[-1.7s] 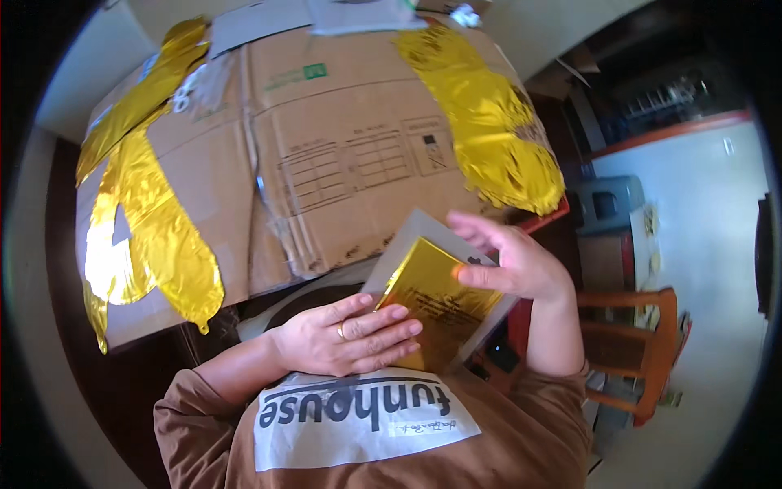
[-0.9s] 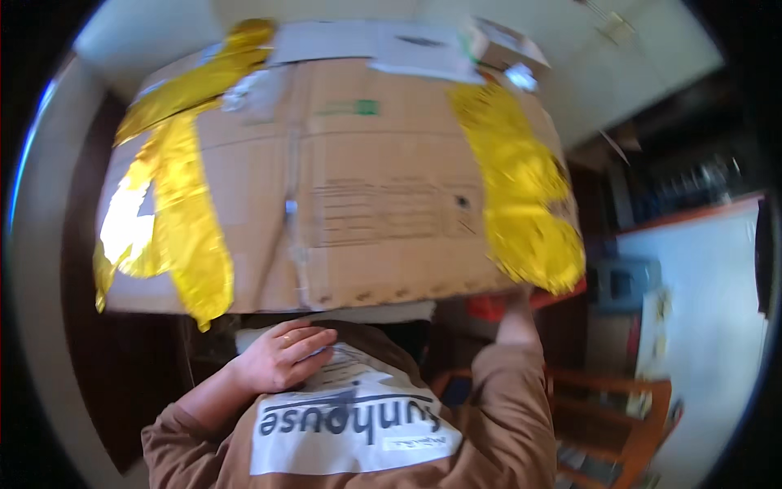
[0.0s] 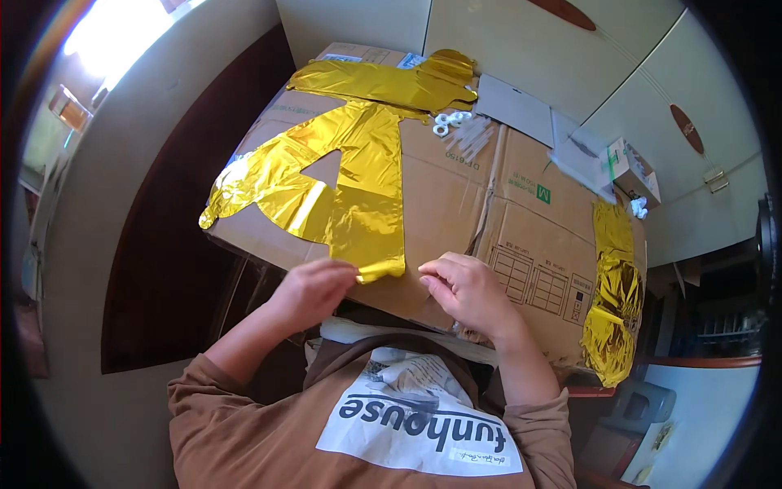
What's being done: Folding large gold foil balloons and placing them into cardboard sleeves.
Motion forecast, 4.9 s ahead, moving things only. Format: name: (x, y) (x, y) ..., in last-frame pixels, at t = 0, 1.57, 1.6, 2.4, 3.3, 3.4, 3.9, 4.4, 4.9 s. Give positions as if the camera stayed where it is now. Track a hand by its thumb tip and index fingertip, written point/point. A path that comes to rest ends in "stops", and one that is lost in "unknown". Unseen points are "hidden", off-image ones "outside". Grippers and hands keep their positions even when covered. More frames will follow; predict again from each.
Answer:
gold foil letter A balloon: (348, 183) (155, 138) (148, 141) (67, 123) (491, 252) (497, 250) (520, 257) (545, 276) (545, 276)
left hand: (345, 285)/(355, 274) (69, 181)/(77, 174) (58, 193)/(65, 186) (44, 147)/(56, 117) (439, 243)/(453, 223) (426, 259)/(441, 233) (486, 225)/(501, 202) (525, 213)/(536, 198) (617, 225)/(604, 216)
right hand: (427, 280)/(427, 272) (362, 239)/(365, 187) (362, 239)/(364, 186) (371, 215)/(384, 169) (540, 286)/(565, 260) (552, 270)/(578, 250) (555, 269)/(563, 254) (606, 227)/(613, 236) (618, 234)/(618, 237)

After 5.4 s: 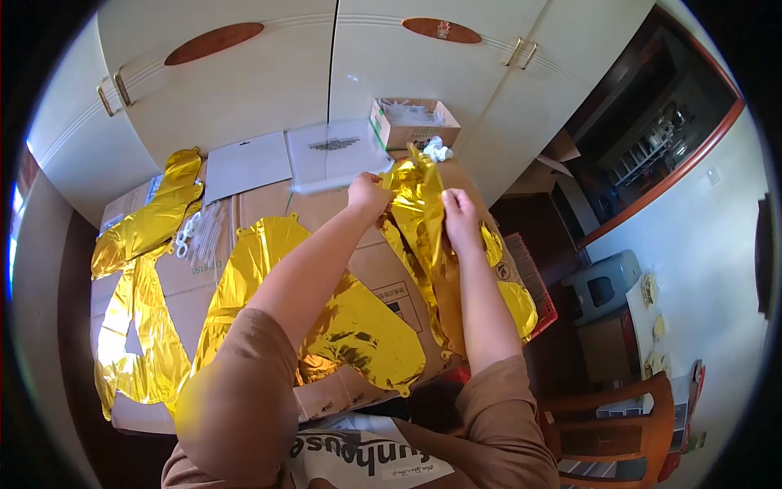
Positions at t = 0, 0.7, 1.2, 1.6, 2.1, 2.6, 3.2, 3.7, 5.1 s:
gold foil balloon with rounded lobes: (434, 238) (553, 268) (631, 319) (283, 308) (287, 321) (275, 317) stops
long gold foil balloon: (153, 222) (153, 222) (153, 222) (153, 222) (153, 222) (153, 222) (150, 225) (150, 227) (178, 197)
left hand: (391, 196)/(378, 182) (438, 259)/(429, 222) (449, 243)/(436, 209) (247, 317)/(239, 290) (231, 318)/(225, 295) (208, 193)/(206, 186) (196, 180)/(191, 181) (203, 198)/(201, 198) (164, 175)/(162, 178)
right hand: (444, 192)/(442, 193) (551, 225)/(541, 222) (691, 263)/(679, 251) (279, 203)/(288, 208) (279, 231)/(282, 223) (269, 238)/(272, 227) (260, 249)/(258, 238) (255, 250)/(254, 241) (208, 203)/(210, 204)

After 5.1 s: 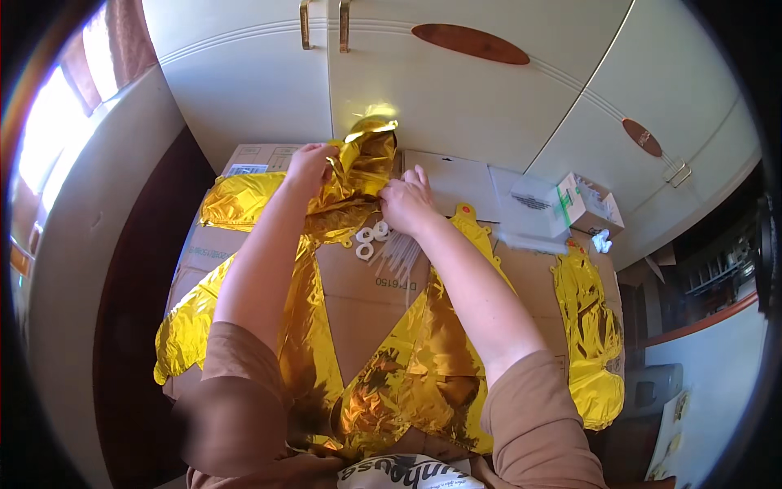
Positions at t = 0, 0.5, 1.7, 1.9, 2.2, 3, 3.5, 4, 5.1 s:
long gold foil balloon: (342, 177) (327, 172) (490, 411) (641, 355) outside (465, 326) (457, 357) (460, 366) (469, 372)
left hand: (336, 147)/(330, 148) (317, 135)/(299, 124) unknown
right hand: (389, 203)/(386, 204) (354, 204)/(365, 183) (534, 398)/(507, 336) (705, 351)/(698, 319) outside (468, 426)/(468, 415) (461, 435)/(459, 422) (478, 463)/(479, 461) (516, 433)/(519, 422)

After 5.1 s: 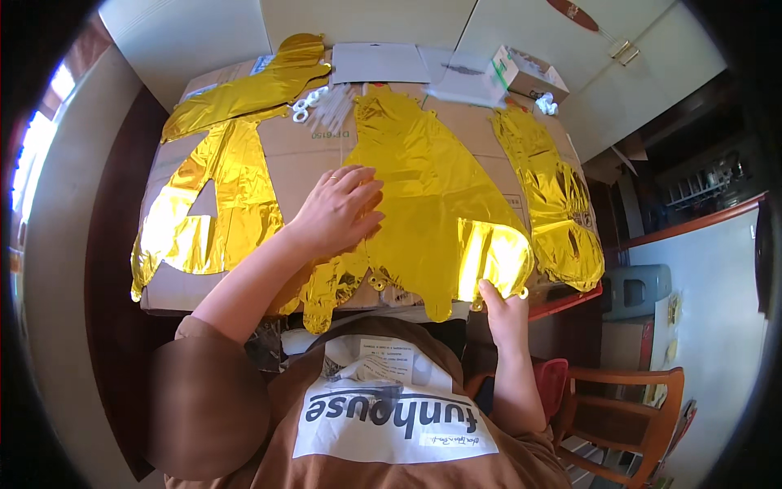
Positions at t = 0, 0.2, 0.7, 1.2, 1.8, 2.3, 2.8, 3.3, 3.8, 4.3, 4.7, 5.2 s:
long gold foil balloon: (415, 208) (417, 206) (416, 204) (423, 204) (428, 207) (429, 210) (432, 212) (423, 219) (417, 217) (418, 199) stops
left hand: (376, 218)/(379, 184) (391, 225)/(395, 188) (393, 223)/(397, 188) (378, 198)/(383, 171) (402, 234)/(409, 206) (400, 248)/(410, 217) (399, 250)/(411, 218) (389, 235)/(411, 217) (391, 238)/(412, 217) (439, 250)/(459, 233) stops
right hand: (484, 280)/(486, 269) (487, 278)/(487, 268) (490, 275)/(484, 271) (489, 274)/(478, 286) (491, 285)/(483, 288) (490, 288)/(485, 288) (482, 284)/(489, 281) (463, 292)/(463, 274) (451, 275)/(454, 250) (450, 278)/(452, 248) (454, 312)/(453, 282) (457, 314)/(452, 289)

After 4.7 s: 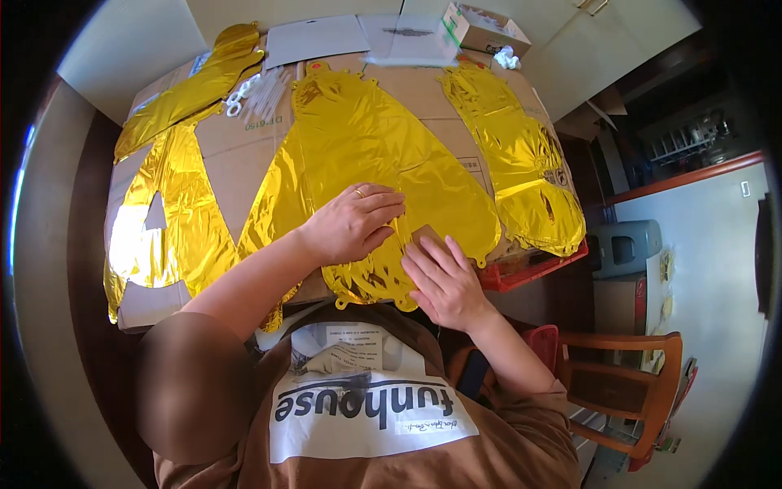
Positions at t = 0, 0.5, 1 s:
right hand: (414, 292)/(408, 260) (418, 294)/(407, 268) (425, 301)/(411, 280)

